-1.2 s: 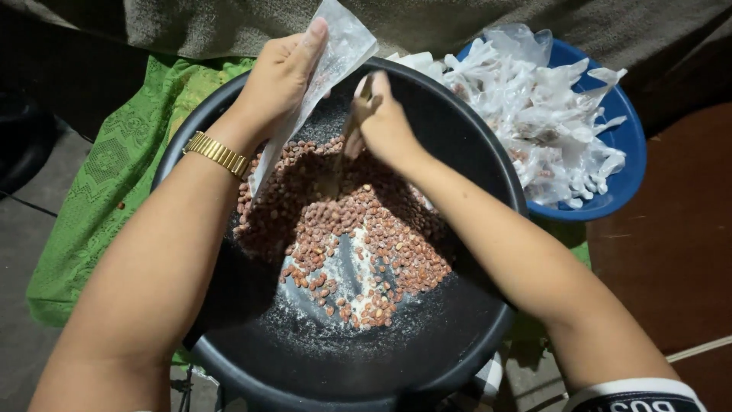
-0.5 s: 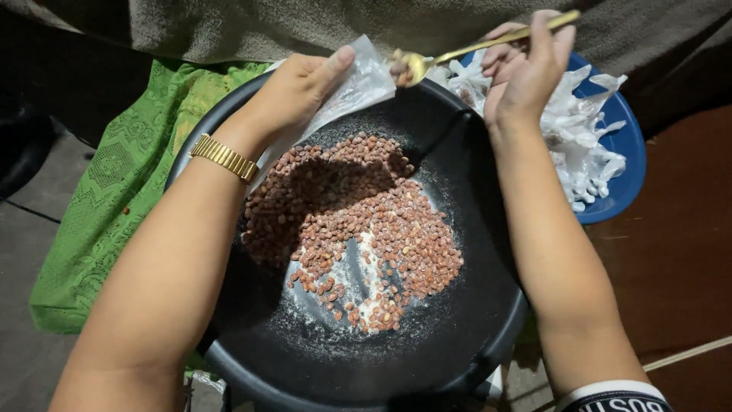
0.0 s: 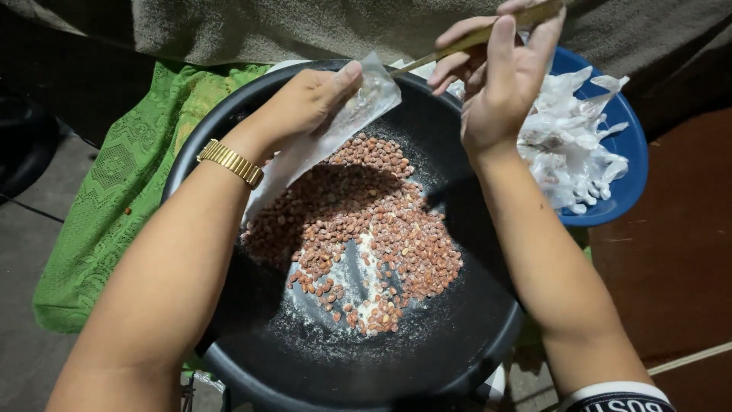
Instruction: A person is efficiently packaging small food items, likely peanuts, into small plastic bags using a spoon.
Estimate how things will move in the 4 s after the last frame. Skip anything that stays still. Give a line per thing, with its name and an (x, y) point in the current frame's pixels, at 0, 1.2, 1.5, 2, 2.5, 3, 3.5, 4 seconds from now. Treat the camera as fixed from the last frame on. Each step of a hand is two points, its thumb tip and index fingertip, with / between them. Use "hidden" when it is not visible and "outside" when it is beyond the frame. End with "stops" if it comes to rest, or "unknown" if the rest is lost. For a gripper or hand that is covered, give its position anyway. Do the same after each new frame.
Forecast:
long gold spoon: (455, 48) (390, 191) stops
small clear plastic bag: (324, 137) (421, 54) (375, 102) (361, 97) (368, 107) (364, 93) (377, 79) (368, 82)
left hand: (361, 70)/(322, 109) (401, 117)/(389, 121) (368, 99)/(354, 129) (353, 88)/(364, 86) (378, 95)/(375, 101) (373, 69)/(374, 83) (386, 93)/(382, 93) (369, 81)/(367, 98)
right hand: (507, 19)/(503, 14) (458, 30)/(457, 33) (368, 106)/(354, 63) (368, 95)/(355, 130) (378, 88)/(372, 77) (365, 82)/(375, 85) (385, 81)/(390, 78) (374, 86)/(374, 93)

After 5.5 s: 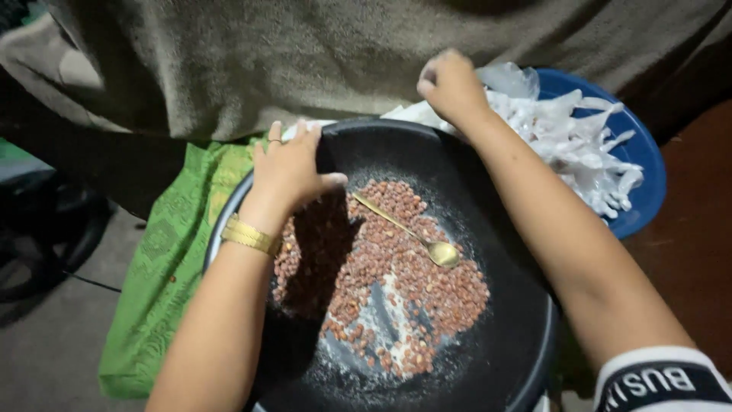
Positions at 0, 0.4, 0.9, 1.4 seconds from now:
flat empty plastic bag: hidden hidden (377, 114) (386, 84)
right hand: (426, 84)/(422, 89) (424, 123)/(416, 119) (434, 76)/(440, 69) (433, 78)/(427, 82)

